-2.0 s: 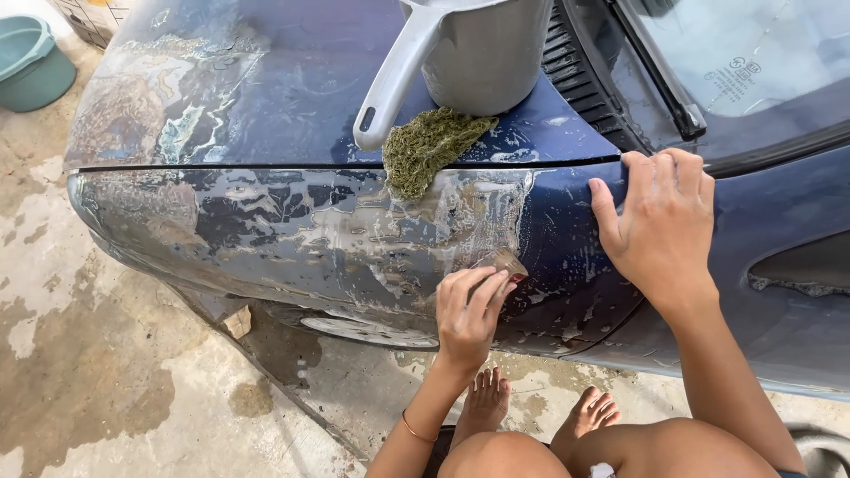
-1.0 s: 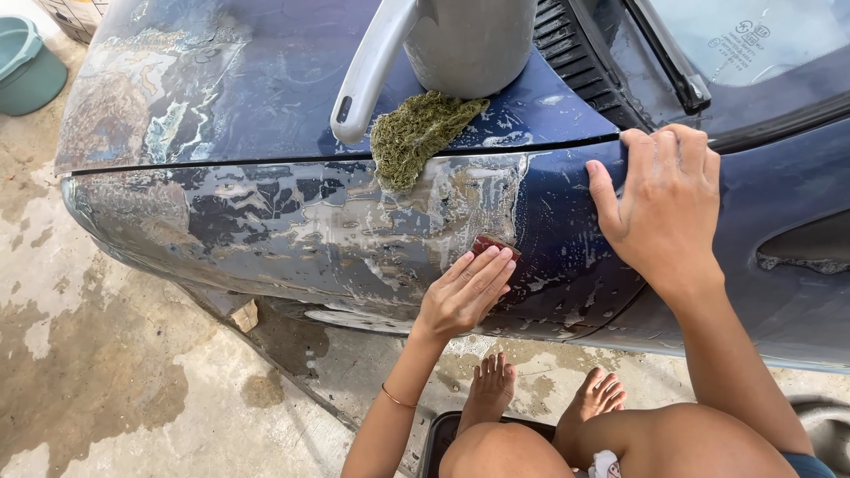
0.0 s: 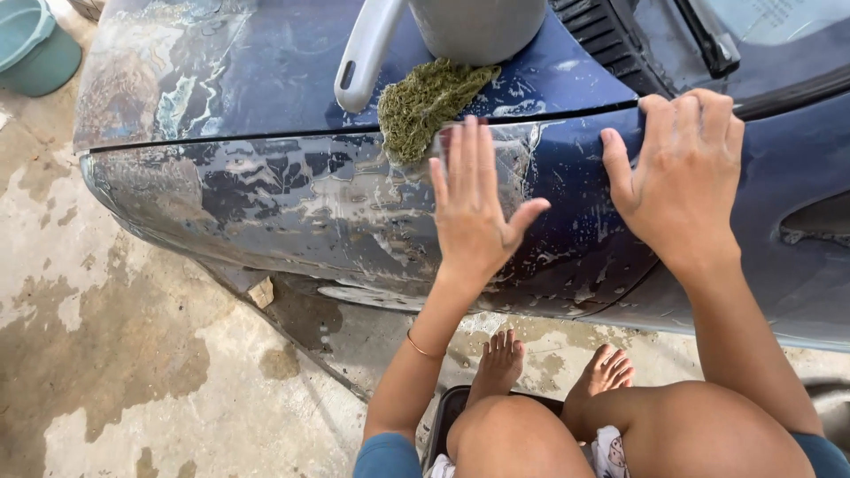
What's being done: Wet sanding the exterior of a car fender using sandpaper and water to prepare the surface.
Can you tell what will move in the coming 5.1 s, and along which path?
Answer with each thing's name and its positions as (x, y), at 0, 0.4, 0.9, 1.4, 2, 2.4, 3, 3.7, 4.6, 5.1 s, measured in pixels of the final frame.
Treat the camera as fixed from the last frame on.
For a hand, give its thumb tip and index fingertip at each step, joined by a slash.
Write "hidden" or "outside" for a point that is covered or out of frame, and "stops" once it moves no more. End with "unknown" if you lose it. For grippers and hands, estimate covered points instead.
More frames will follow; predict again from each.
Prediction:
small dark red sandpaper piece: (454, 141) (496, 157) (477, 144) (510, 156) (477, 133) (499, 153) (516, 207) (471, 213) (512, 235) (508, 252)
left hand: (547, 201)/(482, 131) (594, 246)/(527, 152) (563, 225)/(506, 133) (595, 262)/(547, 152) (569, 218)/(511, 123) (595, 237)/(532, 146) (600, 287)/(549, 197) (545, 262)/(483, 199) (577, 304)/(538, 234) (564, 317)/(534, 252)

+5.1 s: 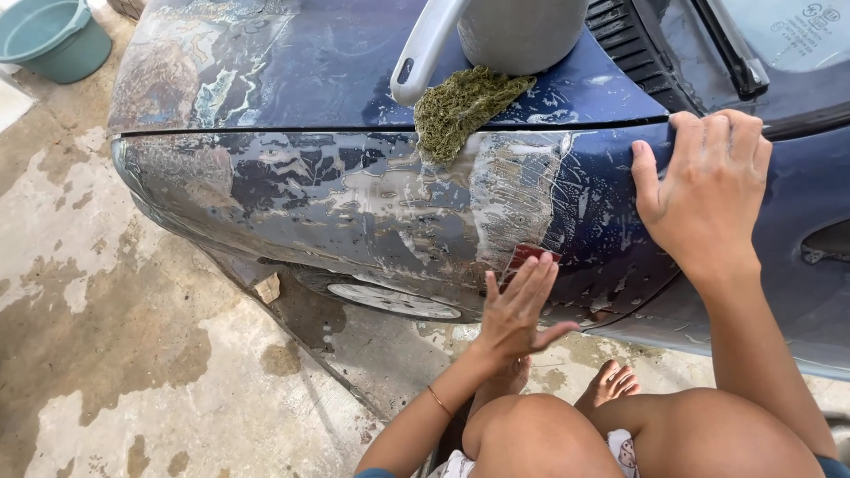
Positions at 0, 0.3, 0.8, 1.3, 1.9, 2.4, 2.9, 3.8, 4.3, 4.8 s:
small dark red sandpaper piece: (527, 262) (534, 264) (539, 242) (540, 213) (559, 168) (568, 163) (542, 167) (461, 196) (534, 221) (499, 186)
left hand: (580, 328)/(554, 262) (576, 320)/(555, 265) (583, 317)/(568, 247) (596, 293)/(572, 218) (621, 254)/(596, 175) (629, 244)/(605, 165) (599, 232)/(578, 168) (535, 248)/(485, 187) (602, 305)/(570, 217) (579, 249)/(531, 171)

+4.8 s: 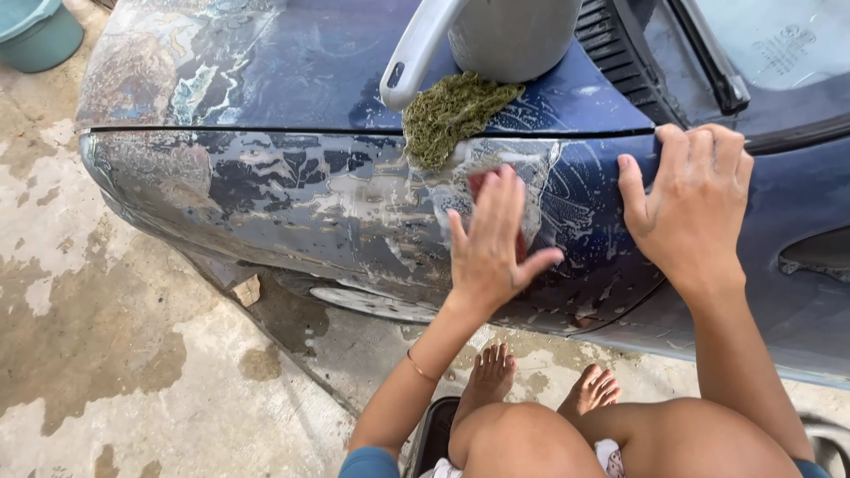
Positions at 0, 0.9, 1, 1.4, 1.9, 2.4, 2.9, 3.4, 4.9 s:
small dark red sandpaper piece: (487, 193) (543, 155) (531, 147) (506, 136) (530, 177) (495, 174) (517, 219) (500, 218) (521, 263)
left hand: (564, 257)/(519, 179) (593, 213)/(578, 153) (577, 203)/(565, 147) (541, 178)/(535, 129) (558, 227)/(560, 181) (531, 214)/(525, 174) (541, 257)/(544, 223) (538, 265)/(525, 218) (562, 353)/(549, 274)

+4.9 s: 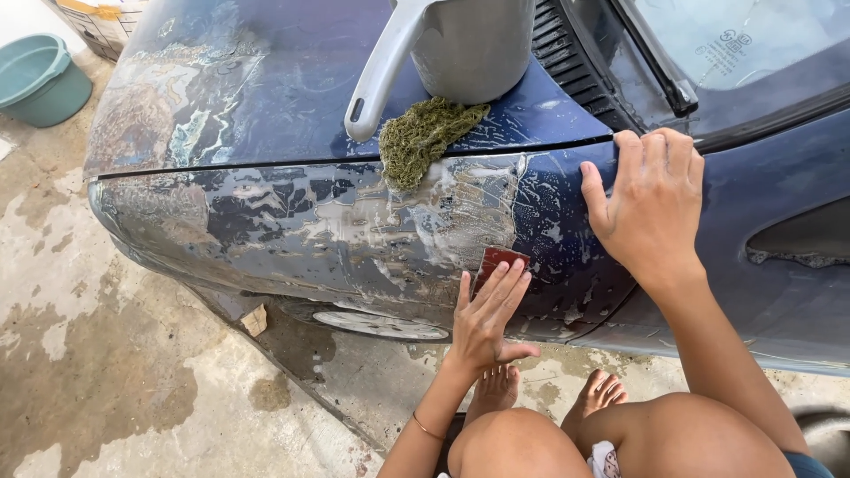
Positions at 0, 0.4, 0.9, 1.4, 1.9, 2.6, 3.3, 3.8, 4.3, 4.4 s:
small dark red sandpaper piece: (501, 268) (458, 242) (487, 270) (481, 278) (482, 275) (488, 250) (470, 231) (470, 202) (475, 237) (477, 243)
left hand: (546, 353)/(529, 277) (518, 303)/(476, 240) (536, 333)/(513, 275) (500, 318)/(489, 297) (479, 303)/(492, 319) (484, 282)/(497, 273) (479, 261)/(493, 246) (495, 242)/(495, 220) (496, 271)/(498, 252) (494, 274)/(502, 259)

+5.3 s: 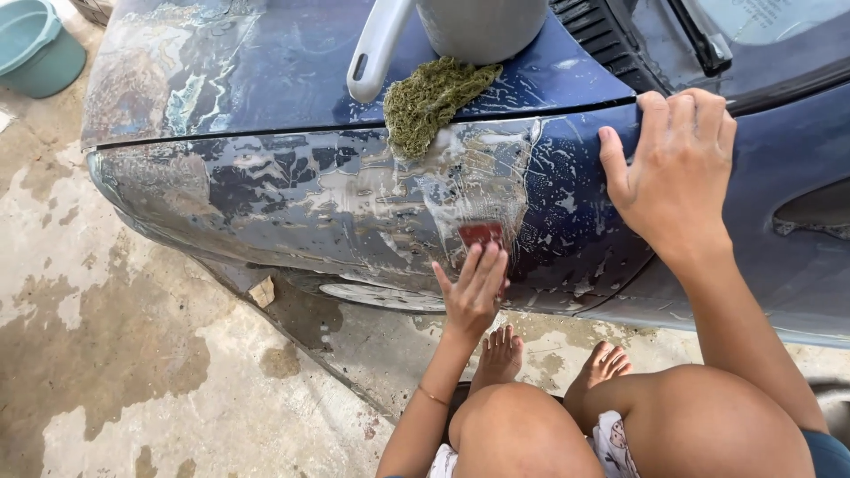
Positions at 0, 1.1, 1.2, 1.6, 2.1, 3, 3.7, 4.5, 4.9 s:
small dark red sandpaper piece: (482, 239) (486, 286) (488, 285) (492, 286) (493, 284) (489, 283) (466, 234) (495, 278) (497, 290)
left hand: (503, 269)/(505, 252) (496, 303)/(506, 290) (500, 303)/(507, 291) (500, 303)/(511, 291) (498, 302)/(509, 292) (494, 303)/(504, 291) (494, 267)/(493, 247) (496, 299)/(509, 285) (498, 310)/(509, 295)

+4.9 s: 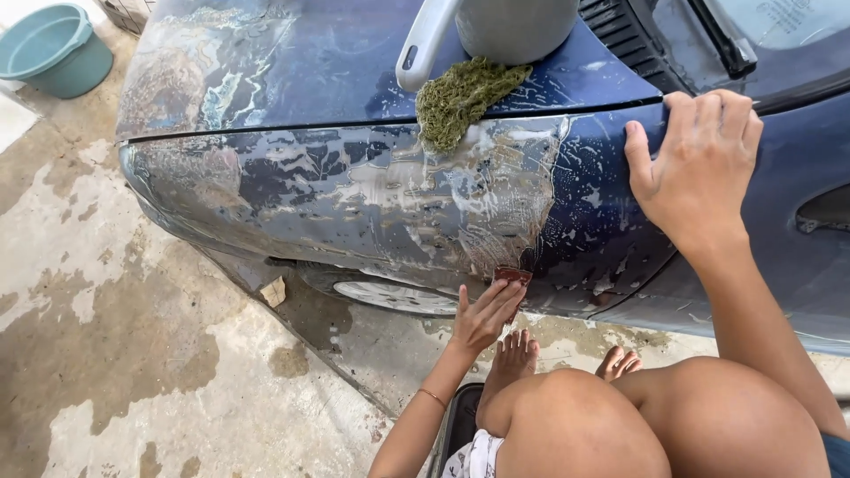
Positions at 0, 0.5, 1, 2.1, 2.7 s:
small dark red sandpaper piece: (511, 280) (504, 271) (472, 245) (501, 212) (522, 206)
left hand: (512, 301)/(524, 285) (501, 287)/(521, 277) (496, 271)/(493, 251) (519, 247)/(523, 225) (502, 232)/(529, 224)

